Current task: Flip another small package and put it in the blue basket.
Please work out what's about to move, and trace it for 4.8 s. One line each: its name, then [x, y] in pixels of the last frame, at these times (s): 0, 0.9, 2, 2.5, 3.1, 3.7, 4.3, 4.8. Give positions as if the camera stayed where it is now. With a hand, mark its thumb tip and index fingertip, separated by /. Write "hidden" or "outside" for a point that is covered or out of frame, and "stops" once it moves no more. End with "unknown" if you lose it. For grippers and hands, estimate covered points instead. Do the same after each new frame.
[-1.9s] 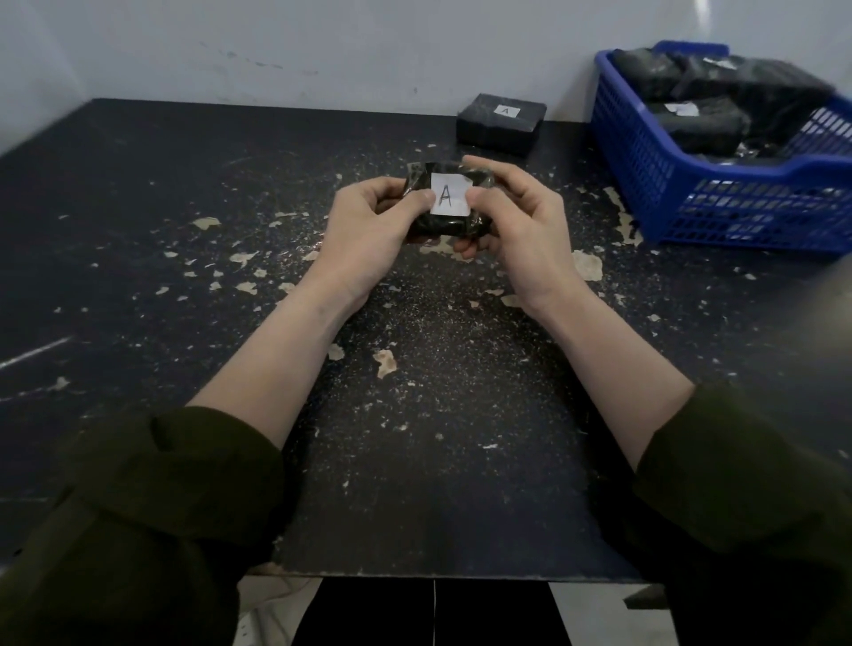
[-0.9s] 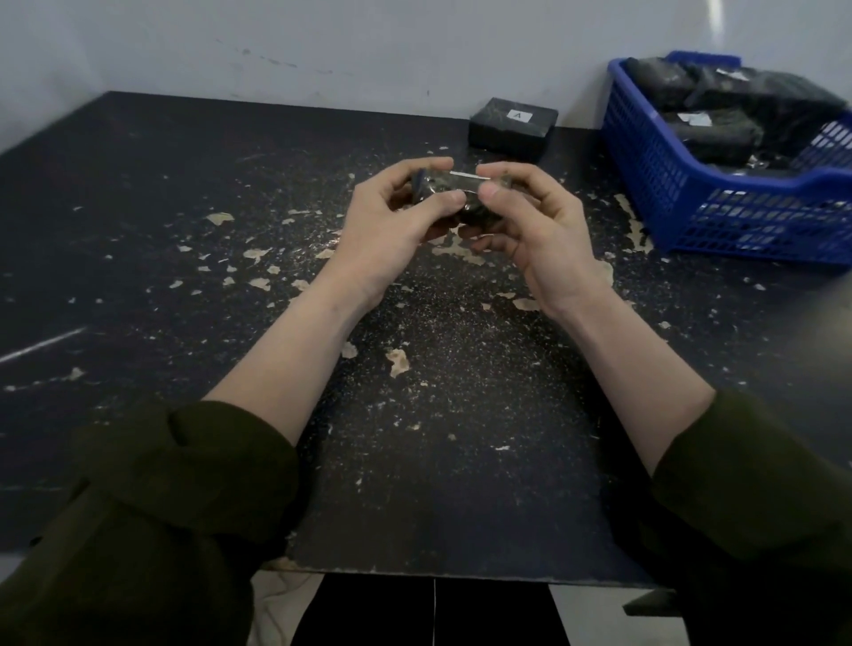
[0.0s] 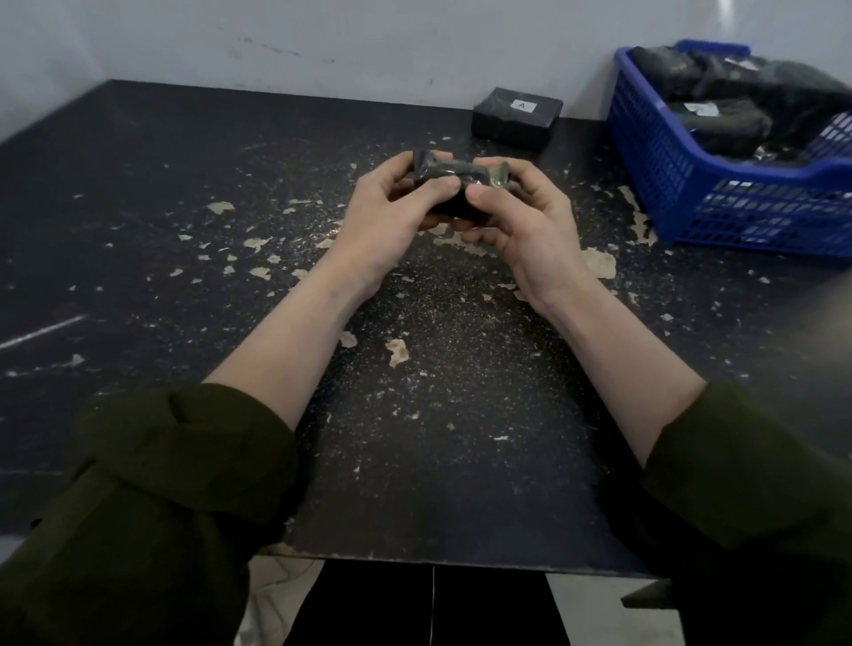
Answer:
left hand: [454, 181]/[455, 163] [448, 193]/[452, 185] [452, 188]/[448, 161] [453, 192]/[429, 160] [458, 182]/[432, 165] [458, 202]/[441, 165] [450, 174]/[434, 160] [457, 182]/[445, 175]
right hand: [471, 197]/[472, 174] [474, 202]/[479, 176] [482, 189]/[479, 189] [479, 193]/[487, 170] [471, 194]/[465, 159] [476, 202]/[470, 171] [489, 184]/[498, 153] [471, 194]/[476, 167]

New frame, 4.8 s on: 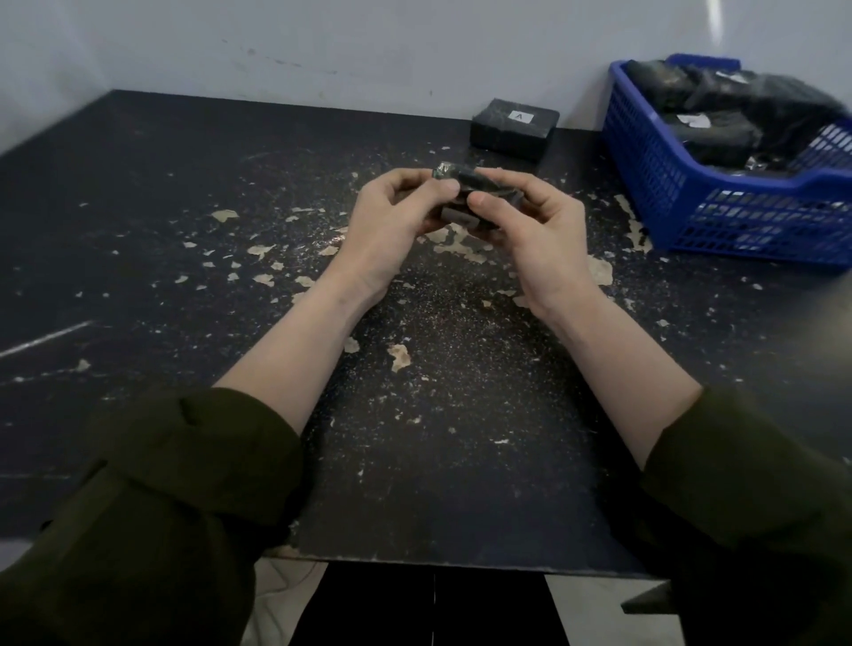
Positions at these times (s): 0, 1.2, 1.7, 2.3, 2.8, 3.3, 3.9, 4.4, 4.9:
small black wrapped package labeled A: [473, 194] [454, 194] [455, 185] [474, 208] [469, 209] [469, 201] [466, 201] [524, 186] outside
left hand: [458, 191]/[445, 185] [454, 186]/[444, 188] [452, 185]/[452, 183] [459, 204]/[452, 203] [454, 207]/[451, 204] [449, 196]/[448, 184] [452, 198]/[447, 179] [519, 187]/[507, 180] outside
right hand: [471, 203]/[475, 177] [461, 204]/[473, 171] [468, 201]/[469, 170] [475, 194]/[469, 188] [475, 211]/[479, 184] [468, 237]/[473, 185] [475, 208]/[474, 186] [535, 201]/[551, 168] outside

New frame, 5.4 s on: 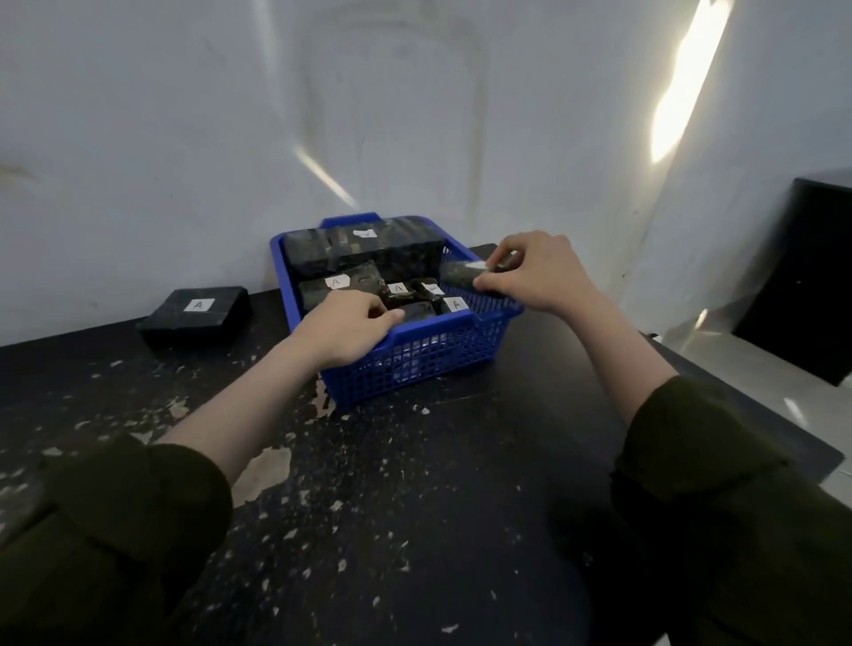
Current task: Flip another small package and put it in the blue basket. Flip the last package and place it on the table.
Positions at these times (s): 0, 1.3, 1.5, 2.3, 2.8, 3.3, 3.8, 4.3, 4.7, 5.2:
square black wrapped box labeled A: [196, 317] [196, 317] [196, 317] [161, 311] [108, 403] [116, 435] [92, 445] [119, 440] [100, 437] [68, 447]
left hand: [402, 307]/[390, 319] [293, 295]/[287, 273] [186, 317]/[171, 293] [100, 317]/[126, 326] [33, 423]/[45, 420] [71, 447]/[72, 442] [40, 446]/[67, 445] [72, 455]/[79, 445] [52, 451]/[59, 437] [5, 453]/[27, 432]
right hand: [474, 280]/[487, 273] [336, 244]/[335, 241] [188, 294]/[197, 248] [188, 305]/[194, 285] [111, 410]/[148, 370] [99, 432]/[116, 411] [71, 471]/[92, 424] [104, 427]/[123, 413] [86, 473]/[109, 409] [51, 461]/[82, 407]

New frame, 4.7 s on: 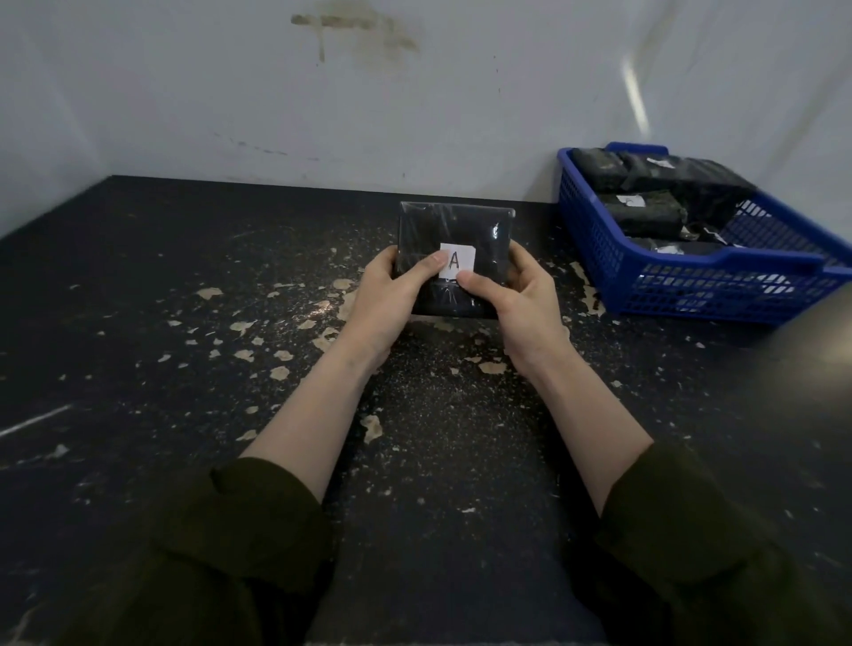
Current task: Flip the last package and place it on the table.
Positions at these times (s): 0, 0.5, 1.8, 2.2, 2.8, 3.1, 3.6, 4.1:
square black wrapped box labeled A: [455, 260] [450, 255] [448, 248] [459, 247] [467, 250] [451, 243] [456, 257] [457, 239]
left hand: [444, 253]/[437, 248] [439, 238]/[437, 233] [447, 243]/[404, 233] [451, 249]/[423, 235] [424, 242]/[406, 232] [445, 239]/[407, 236] [462, 254]/[450, 249] [421, 238]/[393, 225]
right hand: [458, 278]/[476, 238] [469, 253]/[468, 229] [481, 250]/[484, 211] [464, 252]/[480, 243] [460, 246]/[507, 215] [477, 244]/[503, 207] [461, 257]/[496, 235] [471, 241]/[513, 222]

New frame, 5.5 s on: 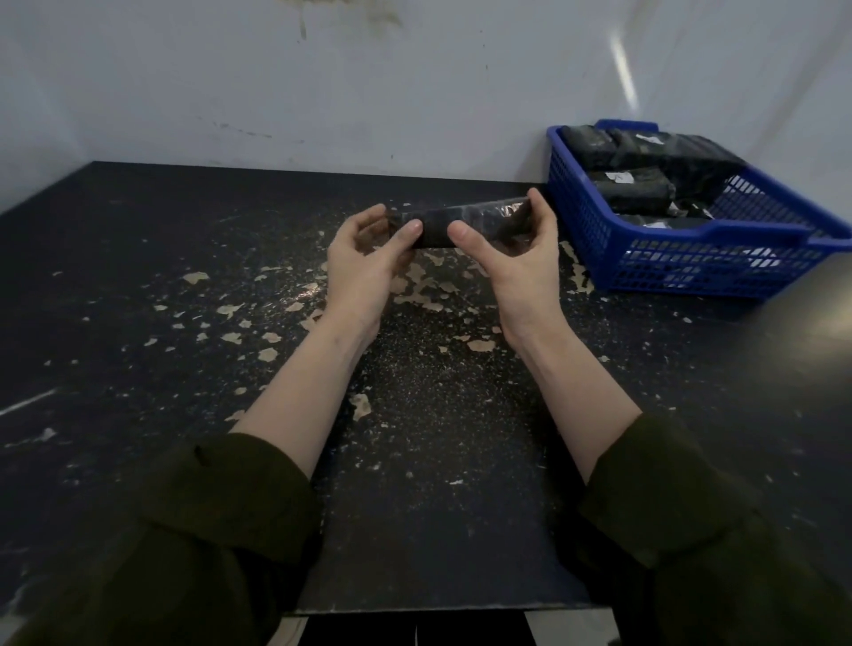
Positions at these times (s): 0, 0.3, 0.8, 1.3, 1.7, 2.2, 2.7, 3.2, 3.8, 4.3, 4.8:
square black wrapped box labeled A: [461, 224] [430, 223] [442, 214] [435, 228] [448, 230] [448, 242] [443, 237] [445, 245] [435, 228] [430, 210] [427, 216]
left hand: [417, 225]/[392, 215] [449, 217]/[412, 220] [451, 226]/[419, 216] [415, 239]/[395, 188] [432, 235]/[420, 204] [437, 243]/[433, 234] [427, 217]/[429, 227] [435, 218]/[433, 233] [422, 193]/[427, 213] [431, 251]/[363, 193] [429, 220]/[414, 213]
right hand: [448, 229]/[519, 195] [455, 222]/[476, 185] [457, 222]/[466, 213] [448, 277]/[482, 191] [458, 253]/[491, 195] [456, 241]/[493, 202] [447, 236]/[485, 206] [457, 223]/[464, 221] [443, 259]/[473, 205] [438, 274]/[478, 179] [447, 245]/[480, 196]

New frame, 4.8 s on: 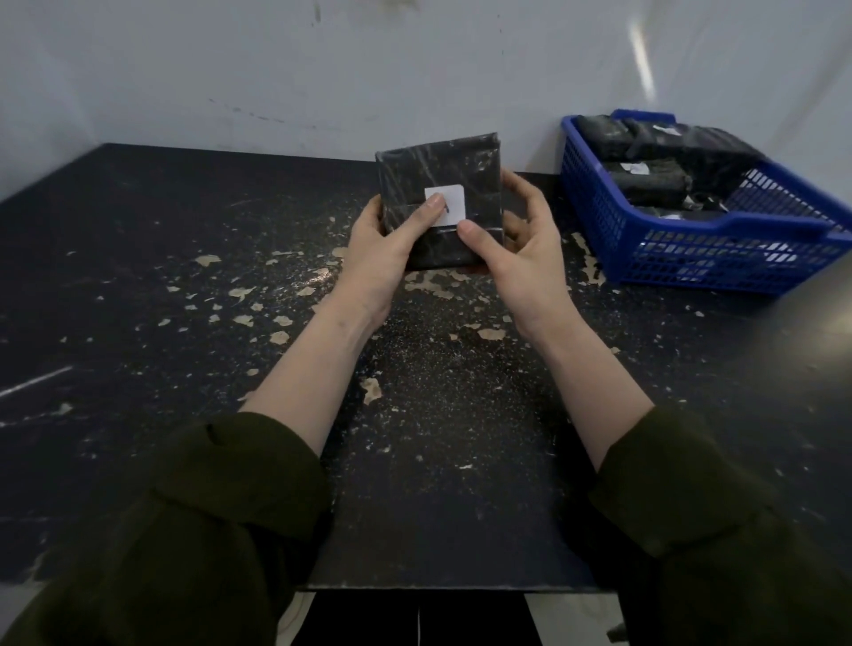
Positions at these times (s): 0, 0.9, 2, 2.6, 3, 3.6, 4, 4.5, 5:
square black wrapped box labeled A: [441, 202] [444, 224] [430, 207] [422, 225] [430, 227] [453, 220] [454, 213] [448, 208] [437, 210]
left hand: [443, 206]/[427, 200] [430, 200]/[427, 213] [448, 204]/[400, 184] [435, 200]/[401, 168] [443, 206]/[421, 183] [437, 209]/[408, 202] [441, 212]/[414, 201] [430, 198]/[401, 184] [441, 206]/[417, 210]
right hand: [460, 232]/[494, 183] [466, 208]/[476, 212] [443, 228]/[447, 186] [431, 259]/[436, 217] [435, 245]/[446, 214] [463, 223]/[513, 176] [459, 218]/[521, 170] [464, 209]/[531, 173] [456, 220]/[509, 163]

